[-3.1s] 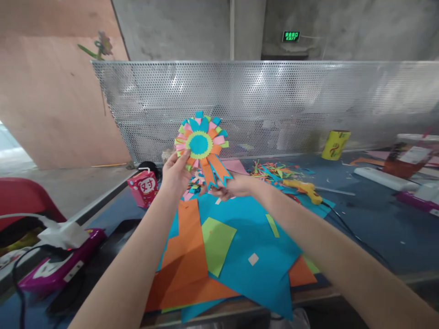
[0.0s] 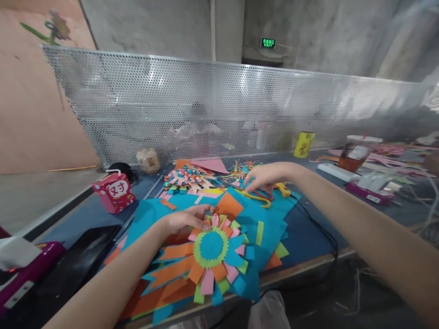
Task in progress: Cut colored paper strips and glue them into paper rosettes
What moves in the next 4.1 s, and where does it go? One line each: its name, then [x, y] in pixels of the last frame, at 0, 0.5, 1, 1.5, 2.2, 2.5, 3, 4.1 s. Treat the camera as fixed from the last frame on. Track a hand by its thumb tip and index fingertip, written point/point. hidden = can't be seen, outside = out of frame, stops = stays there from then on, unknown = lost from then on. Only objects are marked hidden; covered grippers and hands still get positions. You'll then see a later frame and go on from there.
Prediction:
multicolored paper rosette with ribbon tails: [211, 246] [213, 248] [214, 247] [214, 247] [212, 250] [193, 248] [195, 241] [211, 207]
left hand: [209, 231]/[212, 216] [211, 233]/[213, 217] [212, 233]/[214, 216] [212, 231]/[212, 217] [213, 233]/[212, 218] [196, 228]/[196, 216] [197, 222]/[199, 213] [210, 196]/[200, 183]
right hand: [244, 195]/[252, 195] [225, 192]/[230, 196] [231, 199]/[244, 186] [231, 190]/[229, 193] [233, 184]/[245, 180] [270, 220]/[270, 225] [292, 244]/[277, 243] [282, 191]/[267, 193]

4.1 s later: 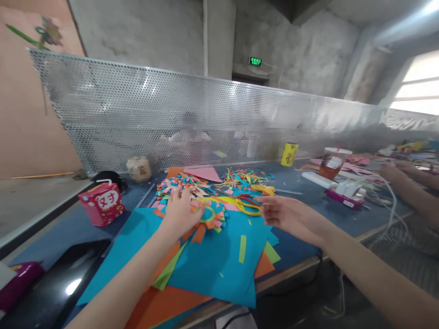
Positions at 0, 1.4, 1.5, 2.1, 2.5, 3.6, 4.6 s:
left hand: [207, 206]/[197, 192] [195, 189]/[197, 186] [197, 191]/[199, 192] [161, 173]/[165, 174] [203, 205]/[212, 197] [210, 201]/[214, 203] [208, 208]/[213, 199]
right hand: [275, 199]/[261, 202] [198, 205]/[191, 188] [201, 206]/[192, 192] [221, 193]/[221, 183] [222, 198]/[214, 180] [209, 205]/[201, 197] [212, 200]/[206, 197]

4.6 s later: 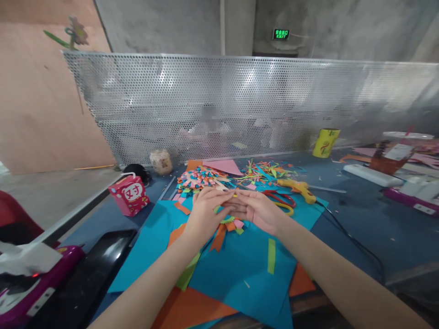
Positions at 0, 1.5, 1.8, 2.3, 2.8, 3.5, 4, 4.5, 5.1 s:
left hand: [230, 205]/[235, 195] [224, 194]/[214, 173] [228, 201]/[234, 180] [233, 208]/[246, 191] [235, 209]/[240, 190] [231, 205]/[228, 174] [220, 207]/[209, 197] [222, 209]/[210, 199] [222, 205]/[215, 194]
right hand: [234, 197]/[227, 193] [241, 188]/[232, 191] [235, 195]/[231, 195] [241, 189]/[234, 192] [248, 183]/[240, 184] [233, 203]/[232, 197] [298, 203]/[308, 215] [431, 280]/[406, 263] [249, 211]/[250, 202]

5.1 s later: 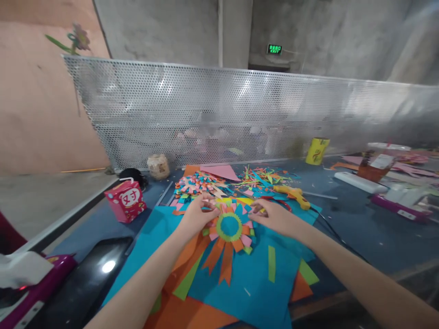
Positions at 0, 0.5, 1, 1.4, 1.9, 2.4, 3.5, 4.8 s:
multicolored paper rosette with ribbon tails: [229, 226] [220, 209] [214, 195] [211, 193] [190, 188] [206, 216] [199, 218] [199, 218]
blue paper sheet: [248, 274] [248, 274] [248, 274] [248, 274] [248, 274] [242, 257] [232, 160] [197, 173]
left hand: [222, 211]/[215, 200] [213, 194]/[201, 186] [207, 191]/[194, 175] [203, 188]/[189, 174] [183, 182]/[170, 175] [203, 205]/[197, 194] [208, 187]/[208, 186] [195, 185]/[190, 178]
right hand: [248, 217]/[248, 208] [233, 197]/[236, 196] [229, 193]/[229, 186] [228, 188]/[228, 182] [240, 216]/[238, 202] [237, 203]/[232, 195] [274, 141]/[275, 126] unknown

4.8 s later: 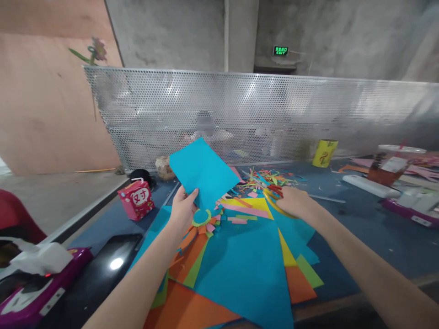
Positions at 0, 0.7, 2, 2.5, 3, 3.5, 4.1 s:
blue paper sheet: [204, 174] [201, 160] [203, 159] [202, 158] [203, 159] [207, 159] [210, 161]
left hand: [201, 185]/[196, 179] [199, 181]/[192, 171] [200, 182]/[194, 171] [200, 182]/[194, 171] [200, 182]/[195, 170] [202, 182]/[197, 171] [205, 183]/[201, 172]

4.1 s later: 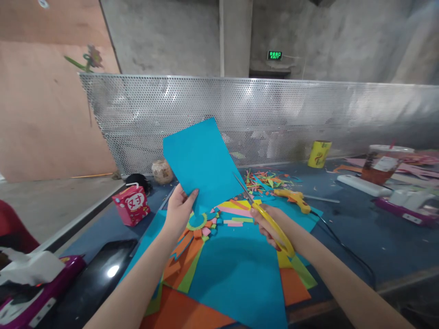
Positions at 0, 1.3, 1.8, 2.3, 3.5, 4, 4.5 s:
blue paper sheet: [202, 165] [213, 171] [217, 174] [221, 176] [231, 186] [235, 191] [232, 202]
scissors with yellow and red handles: [261, 211] hidden hidden hidden [267, 196] [269, 193] [267, 197]
left hand: [200, 187]/[196, 177] [207, 192]/[206, 180] [210, 194]/[210, 182] [213, 195]/[213, 179] [221, 203]/[223, 189] [222, 207]/[225, 193] [222, 212]/[227, 201]

